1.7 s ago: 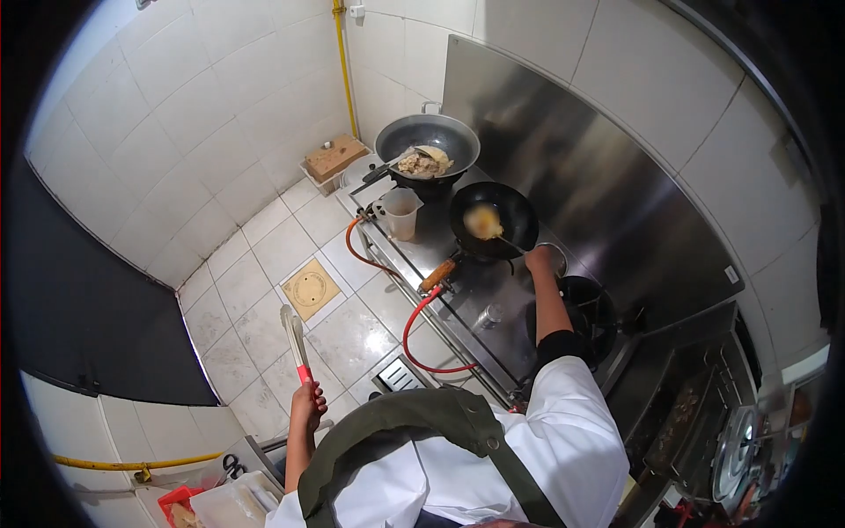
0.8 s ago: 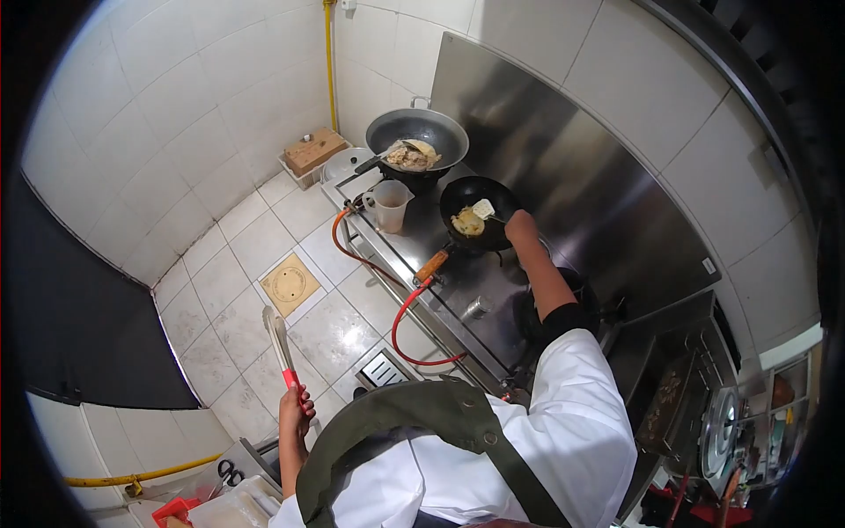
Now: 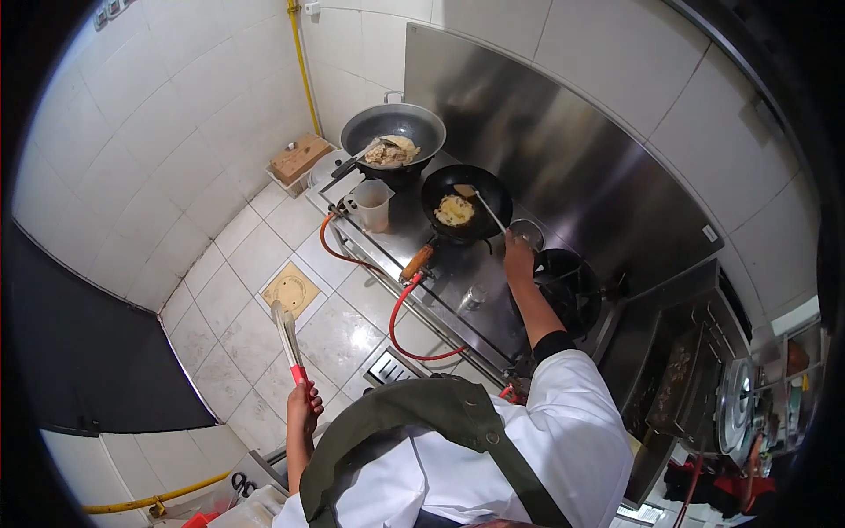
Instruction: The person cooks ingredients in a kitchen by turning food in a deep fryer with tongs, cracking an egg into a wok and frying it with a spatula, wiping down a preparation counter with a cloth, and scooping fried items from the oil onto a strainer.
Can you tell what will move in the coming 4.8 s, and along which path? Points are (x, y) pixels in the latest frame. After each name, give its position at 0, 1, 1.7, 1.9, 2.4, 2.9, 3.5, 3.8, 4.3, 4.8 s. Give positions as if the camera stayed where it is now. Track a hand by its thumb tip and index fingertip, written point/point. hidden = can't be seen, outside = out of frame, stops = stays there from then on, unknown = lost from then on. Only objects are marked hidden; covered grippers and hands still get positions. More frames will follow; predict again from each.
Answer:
red-handled metal tongs: hidden (319, 351) (504, 399) (584, 457) (644, 525) (658, 490) (669, 452) (662, 444) (673, 444) (683, 444)
metal spatula: (485, 206) (479, 239) (480, 245) stops
long yellow fried eggplant slice: hidden hidden hidden hidden hidden (675, 437) (672, 441) (669, 432) (670, 422) (694, 424)
right hand: (512, 248)/(510, 232) (480, 278)/(491, 262) (495, 435)/(483, 440) (552, 477)/(536, 469) outside (661, 459)/(660, 459) (668, 463)/(666, 465) (656, 454)/(657, 457) (662, 436)/(660, 438) (675, 460)/(675, 461)

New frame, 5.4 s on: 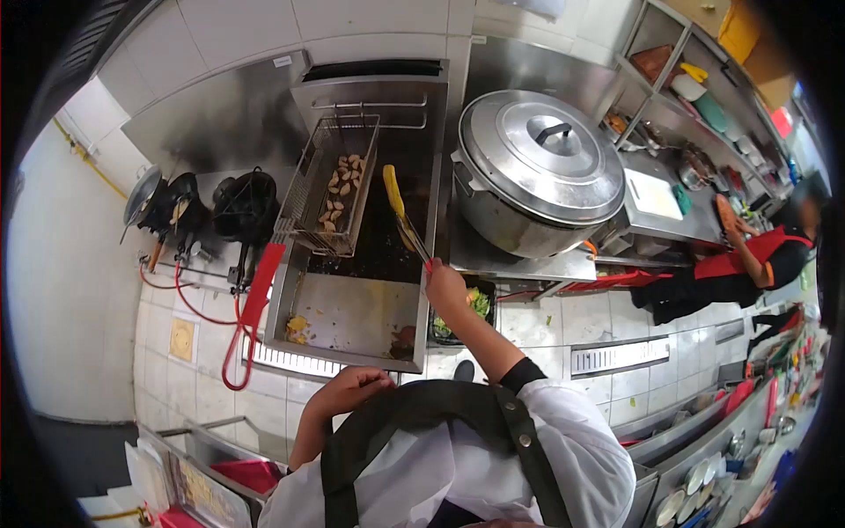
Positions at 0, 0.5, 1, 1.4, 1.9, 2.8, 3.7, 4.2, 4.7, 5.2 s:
red-handled metal tongs: (415, 242) (419, 245) (416, 260) (409, 273) (402, 311) (688, 162) (666, 129) (633, 182) (365, 275) (352, 267)
long yellow fried eggplant slice: (396, 201) (398, 206) (391, 222) (382, 237) (367, 283) (677, 145) (649, 122) hidden hidden hidden
left hand: (387, 383)/(392, 389) (428, 371)/(431, 373) (401, 369)/(408, 372) (403, 374)/(409, 378) (405, 393)/(411, 396) (581, 298)/(577, 302) (624, 245)/(625, 251) (552, 308)/(551, 310) (438, 423)/(443, 418) (410, 442)/(423, 439)
right hand: (431, 271)/(437, 268) (437, 268)/(439, 268) (433, 283)/(436, 279) (432, 299)/(433, 296) (427, 328)/(429, 321) (698, 180)/(700, 181) (675, 140)/(679, 144) (671, 207)/(661, 199) (384, 275)/(398, 279) (364, 269)/(373, 272)

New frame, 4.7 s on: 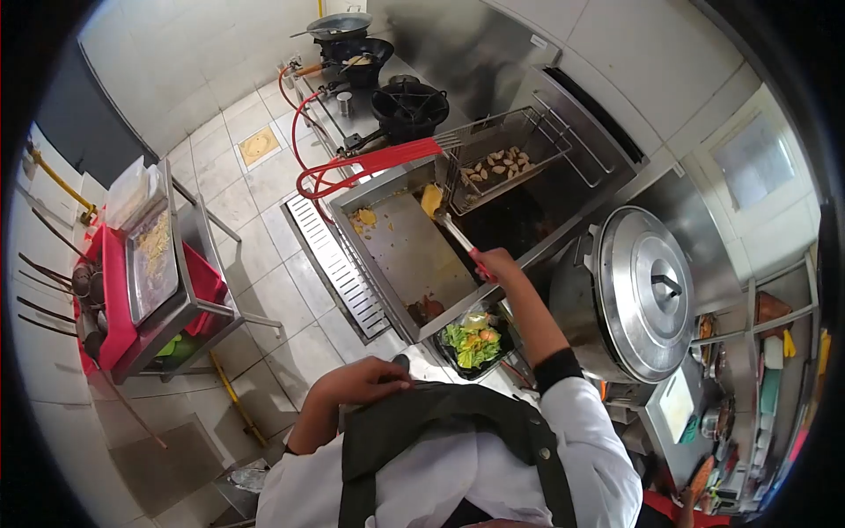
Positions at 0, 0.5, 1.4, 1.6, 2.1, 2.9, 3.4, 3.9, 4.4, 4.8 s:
red-handled metal tongs: (458, 236) (451, 223) (548, 227) (546, 226) (545, 213) (535, 209) (509, 233) (428, 294) (431, 282) (416, 255)
rectangular yellow fried piece: (432, 199) (434, 202) (483, 262) stops
fried chicken leg: hidden hidden hidden hidden hidden (502, 215) (481, 223) (399, 254) (395, 256) (388, 223)
left hand: (406, 386)/(411, 386) (373, 376)/(382, 385) (386, 382)/(396, 390) (381, 380)/(390, 388) (396, 371)/(404, 379) (388, 384)/(398, 390) (395, 393)/(404, 399) (391, 400)/(401, 406) stops
right hand: (471, 251)/(476, 265) (458, 234)/(461, 243) (554, 220)/(560, 223) (552, 221)/(559, 223) (548, 212)/(557, 218) (549, 212)/(561, 223) (534, 252)/(538, 251) (459, 327)/(463, 308) (457, 299)/(456, 312) (431, 274)/(431, 285)

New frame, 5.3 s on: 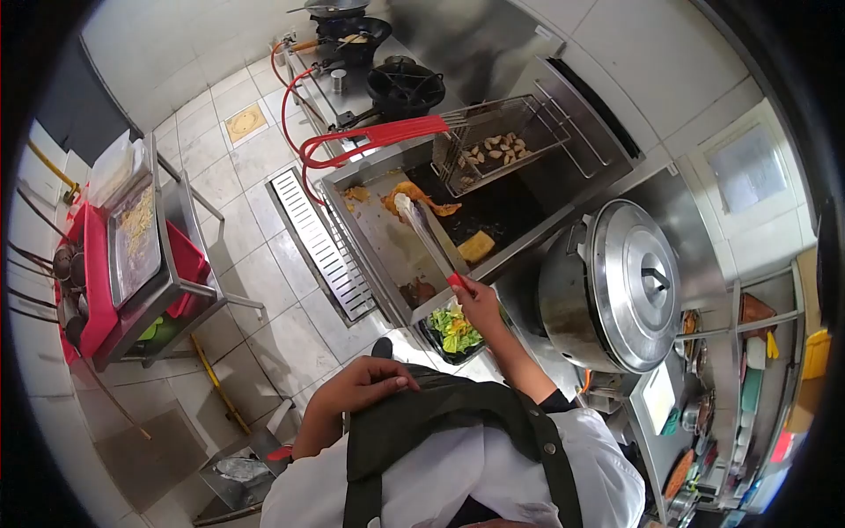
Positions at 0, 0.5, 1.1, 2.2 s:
red-handled metal tongs: (433, 247) (466, 263) (689, 380) (709, 393)
fried chicken leg: (412, 198) (448, 216) (714, 347) hidden
left hand: (405, 382)/(414, 389) (427, 384)/(433, 392) (576, 393)/(572, 399) (655, 403)/(649, 407)
right hand: (454, 288)/(456, 278) (483, 307)/(488, 297) (677, 412)/(672, 408) (705, 414)/(699, 409)

